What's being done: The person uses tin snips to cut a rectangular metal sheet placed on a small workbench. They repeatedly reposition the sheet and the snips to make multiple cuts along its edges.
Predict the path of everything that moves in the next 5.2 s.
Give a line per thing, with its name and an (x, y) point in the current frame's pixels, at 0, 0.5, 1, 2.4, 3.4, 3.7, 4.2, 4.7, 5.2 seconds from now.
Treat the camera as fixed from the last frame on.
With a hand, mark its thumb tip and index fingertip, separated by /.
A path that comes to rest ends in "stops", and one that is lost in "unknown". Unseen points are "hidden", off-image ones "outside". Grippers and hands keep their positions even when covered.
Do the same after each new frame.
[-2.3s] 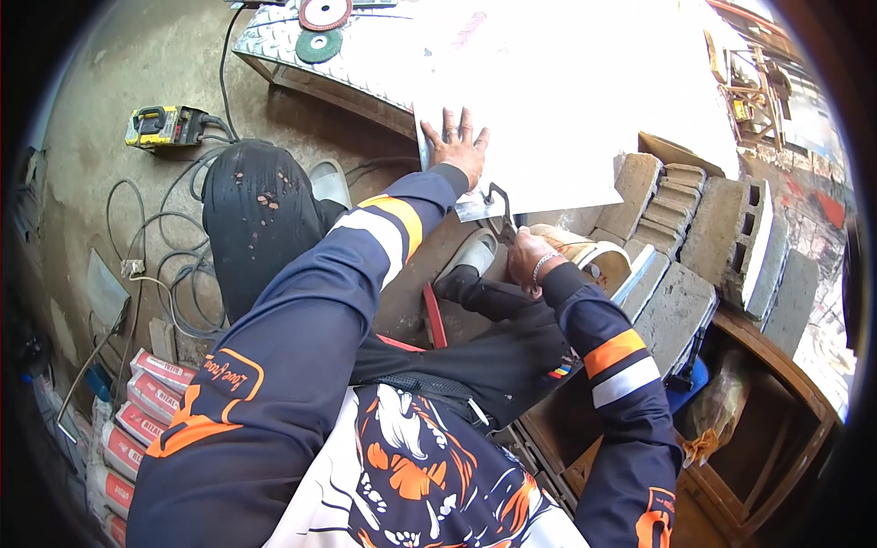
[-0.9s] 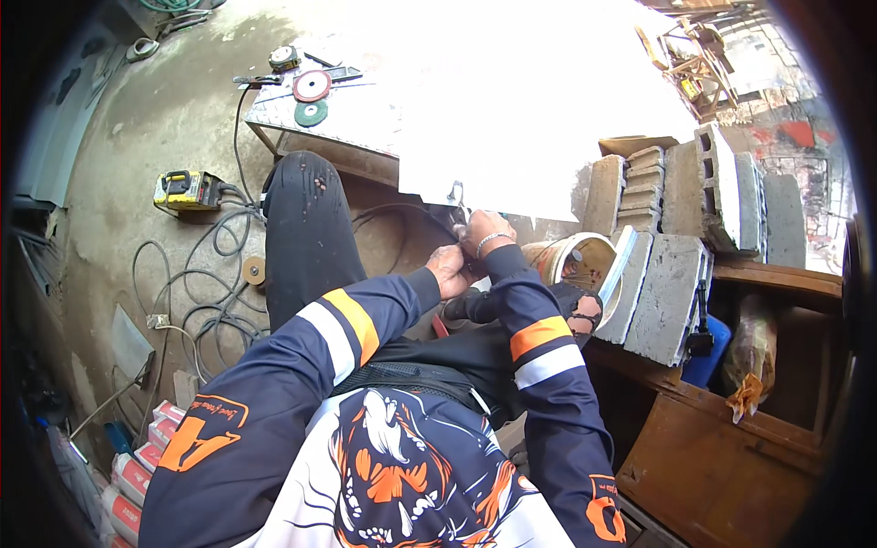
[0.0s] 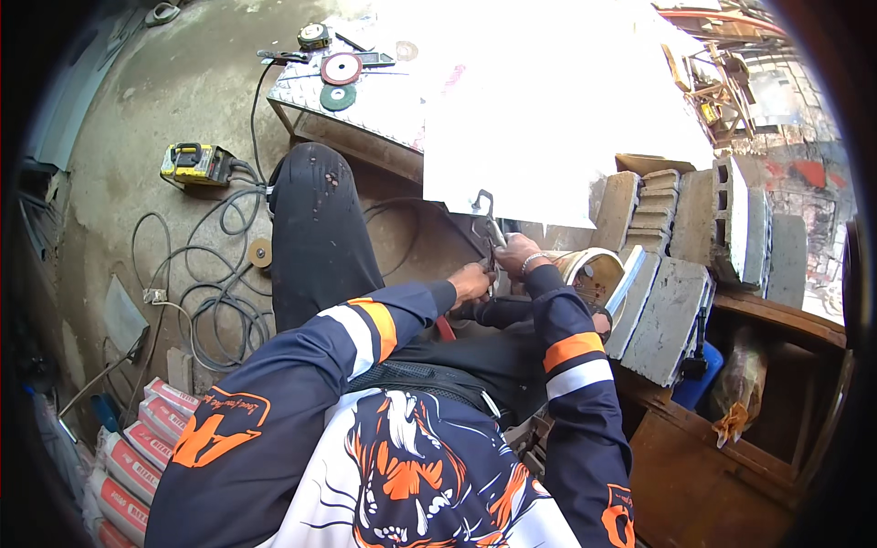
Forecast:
metal locking clamp pliers: (489, 232) (498, 232) (516, 243) (510, 229) (509, 226) (501, 222) (490, 220) stops
white rectangular metal sheet: (514, 119) (514, 119) (533, 133) (535, 129) (539, 129) (531, 127) stops
left hand: (494, 275)/(495, 282) (504, 292)/(499, 277) (470, 203)/(481, 156) (476, 213)/(479, 156) (491, 203)/(481, 202) (505, 250)/(521, 263) (501, 252)/(512, 253) (493, 264)/(490, 271) (495, 240)/(493, 274)
right hand: (500, 259)/(504, 257) (503, 260)/(503, 261) (506, 263)/(512, 251) (516, 266)/(521, 263) (528, 253)/(529, 249) (509, 248)/(516, 243) (494, 239)/(498, 233) (499, 230)/(508, 229) (493, 237)/(491, 245)

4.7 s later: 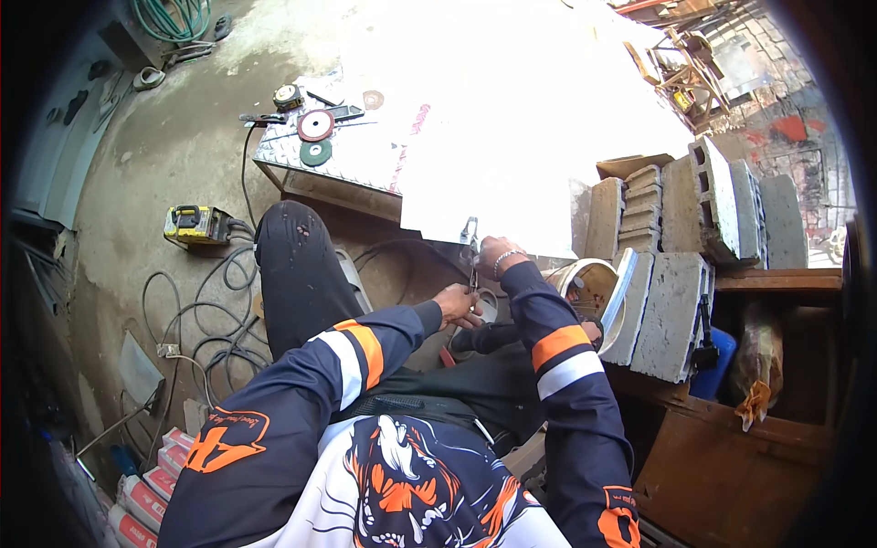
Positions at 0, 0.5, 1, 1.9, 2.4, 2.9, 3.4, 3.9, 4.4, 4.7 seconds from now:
metal locking clamp pliers: (471, 251) (465, 254) (475, 257) (471, 260) (471, 257) (469, 256) (472, 244) (477, 229) (474, 245) (446, 242)
left hand: (479, 291)/(479, 299) (476, 268)/(480, 301) (484, 274)/(492, 295) (431, 248)/(439, 232) (441, 247)/(440, 234) (442, 247)/(439, 234) (425, 244)/(436, 234) (430, 234)/(438, 232) (440, 246)/(427, 237) (446, 260)/(458, 260)
right hand: (478, 257)/(488, 256) (473, 265)/(475, 273) (484, 290)/(490, 275) (485, 287)/(480, 281) (508, 263)/(492, 264) (507, 257)/(490, 274) (508, 232)/(494, 253) (500, 190)/(494, 214) (495, 247)/(486, 256) (452, 250)/(451, 257)

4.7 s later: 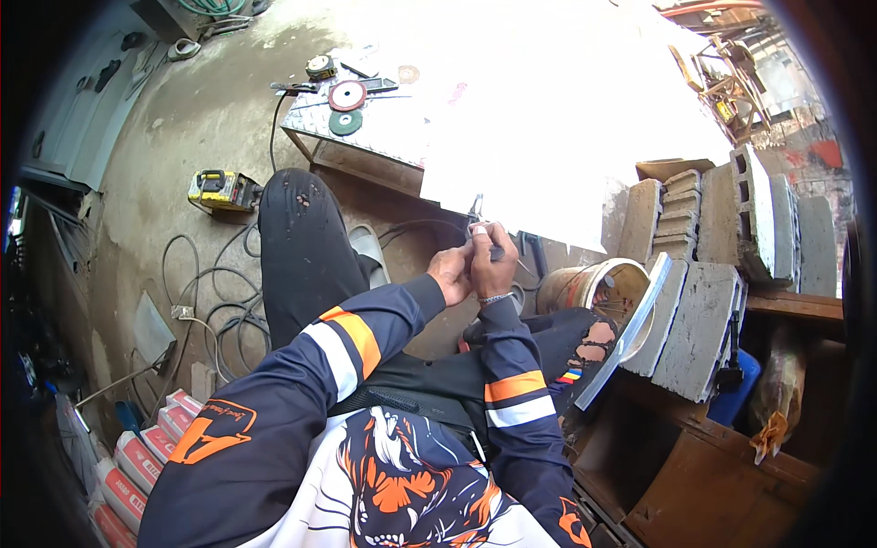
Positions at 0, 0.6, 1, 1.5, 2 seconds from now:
metal locking clamp pliers: (476, 222) (476, 222) (474, 223) (475, 229) (497, 239)
left hand: (473, 243)/(487, 244) (490, 246)/(501, 248) (489, 246)/(499, 248) (493, 273)/(501, 271) (503, 243)/(522, 258)
right hand: (481, 230)/(479, 238) (493, 230)/(487, 235) (491, 230)/(486, 233) (497, 222)/(486, 224) (526, 246)/(512, 241)

